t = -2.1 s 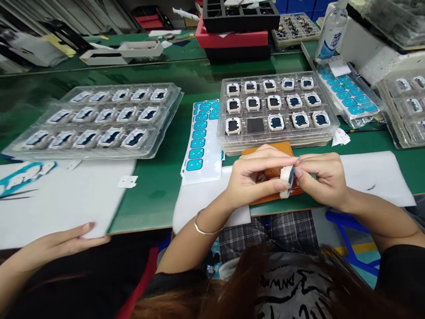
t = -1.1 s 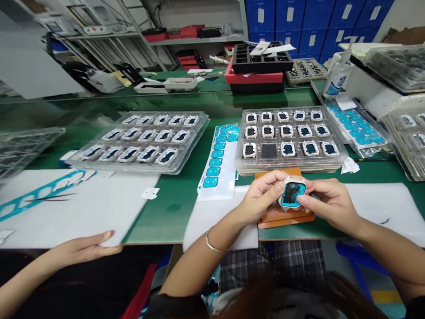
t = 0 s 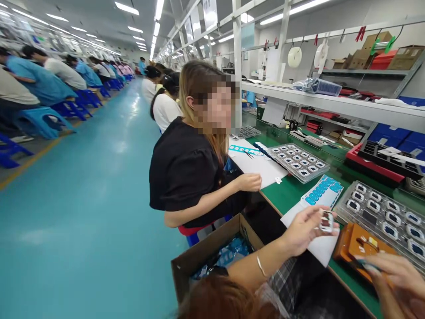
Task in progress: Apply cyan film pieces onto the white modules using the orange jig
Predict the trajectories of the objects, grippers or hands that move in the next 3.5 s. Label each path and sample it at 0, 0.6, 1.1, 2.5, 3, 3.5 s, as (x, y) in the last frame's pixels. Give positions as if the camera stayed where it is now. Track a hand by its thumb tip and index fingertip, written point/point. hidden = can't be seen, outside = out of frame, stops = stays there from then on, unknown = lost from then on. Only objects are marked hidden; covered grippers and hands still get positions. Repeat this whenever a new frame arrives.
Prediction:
white square module: (325, 222) (328, 266) (330, 252) (329, 223) (341, 238) (330, 246)
cyan film piece: (359, 261) hidden hidden hidden hidden (401, 276)
left hand: (325, 217)/(331, 214) (321, 250)/(324, 240) (337, 248)/(334, 244) (324, 218)/(326, 215) (344, 229)/(342, 233) (340, 238)/(334, 242)
right hand: (366, 267)/(369, 266) (341, 253)/(325, 245) (341, 250)/(335, 246) unknown

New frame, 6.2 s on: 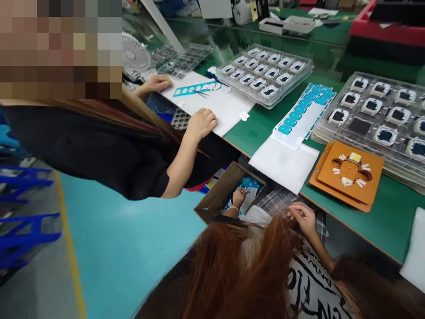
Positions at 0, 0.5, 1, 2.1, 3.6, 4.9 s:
white square module: hidden hidden hidden hidden (332, 138) (340, 155)
cyan film piece: hidden hidden hidden hidden (366, 159) (344, 171)
right hand: (290, 209)/(287, 211) (280, 204)/(277, 205) (277, 206)/(274, 208) (278, 212)/(273, 211) (375, 159)/(374, 151) (361, 161)/(353, 160)

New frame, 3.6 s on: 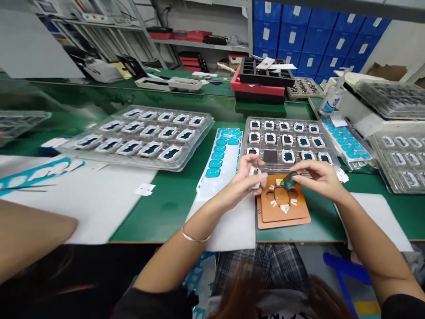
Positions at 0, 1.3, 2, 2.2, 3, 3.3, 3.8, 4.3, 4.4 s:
white square module: (256, 177) (270, 191) (273, 196) (272, 189) (272, 187) (272, 186) (282, 193) stops
cyan film piece: (289, 180) (282, 195) stops
left hand: (268, 177)/(259, 160) (278, 202)/(281, 185) (282, 207)/(286, 185) (283, 202)/(281, 175) (275, 200)/(271, 178) (274, 198)/(272, 177) (285, 207)/(282, 183) (281, 205)/(282, 183) (282, 204)/(282, 183)
right hand: (293, 179)/(289, 174) (287, 183)/(282, 184) (291, 185)/(285, 183) (290, 181)/(283, 178) (278, 198)/(276, 185) (275, 195)/(274, 185) (289, 196)/(287, 197) (288, 200)/(288, 200) (288, 200)/(288, 200)

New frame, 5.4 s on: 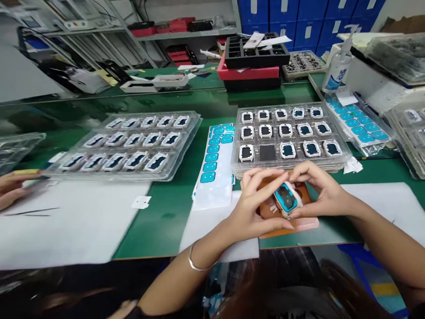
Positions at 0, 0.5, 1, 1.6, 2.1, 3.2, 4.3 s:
white square module: (288, 198) (289, 211) (287, 210) (292, 181) (266, 153) stops
cyan film piece: (286, 198) (289, 210) (288, 209) (291, 181) hidden hidden hidden
left hand: (295, 230)/(293, 177) (288, 231)/(291, 190) (288, 233)/(288, 190) (232, 166)/(237, 153) (227, 173)/(209, 166) (225, 170)/(216, 161) (282, 203)/(285, 201)
right hand: (290, 217)/(292, 185) (299, 237)/(287, 195) (296, 232)/(288, 194) (291, 196)/(287, 168) (271, 154)/(264, 143) (280, 155)/(276, 156) (289, 143)/(285, 137)

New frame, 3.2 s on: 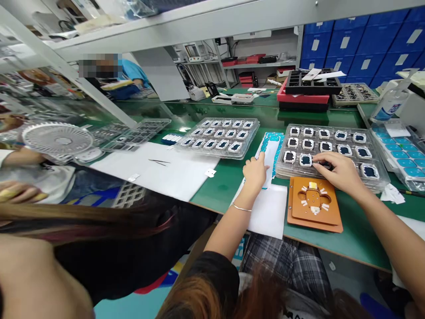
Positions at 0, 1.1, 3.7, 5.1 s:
white square module: (325, 147) (325, 147) (325, 184) (314, 194)
cyan film piece: hidden (313, 203) hidden (314, 194)
left hand: (268, 167)/(263, 158) (314, 193)/(315, 199) (319, 214)/(317, 205) (316, 209)/(313, 186)
right hand: (317, 163)/(313, 164) (326, 157)/(323, 152) (336, 198)/(328, 191) (319, 204)/(322, 200)

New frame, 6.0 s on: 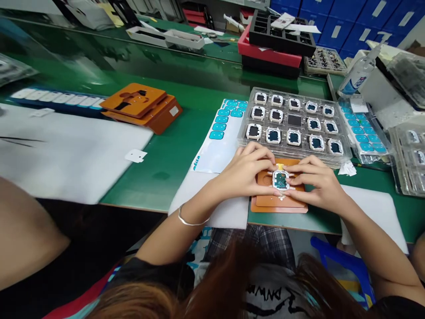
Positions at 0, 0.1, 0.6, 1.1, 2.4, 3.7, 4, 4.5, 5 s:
white square module: (281, 180) (281, 181) (295, 178) (294, 180) (294, 190) (303, 178) (317, 138) hidden hidden
cyan film piece: (281, 180) (281, 180) (295, 177) (293, 180) (293, 190) (303, 177) (316, 137) hidden hidden
left hand: (284, 198)/(275, 177) (285, 196)/(277, 177) (288, 194)/(295, 160) (287, 193)/(292, 164) (280, 194)/(283, 202) (228, 142)/(214, 133) (229, 141)/(218, 135) (225, 139)/(217, 135) (224, 140)/(222, 127)
right hand: (284, 192)/(289, 189) (285, 192)/(289, 188) (295, 193)/(300, 167) (294, 199)/(296, 167) (290, 208)/(296, 180) (303, 194)/(302, 166) (314, 148)/(320, 128) (302, 121)/(300, 109) (298, 124)/(294, 118)

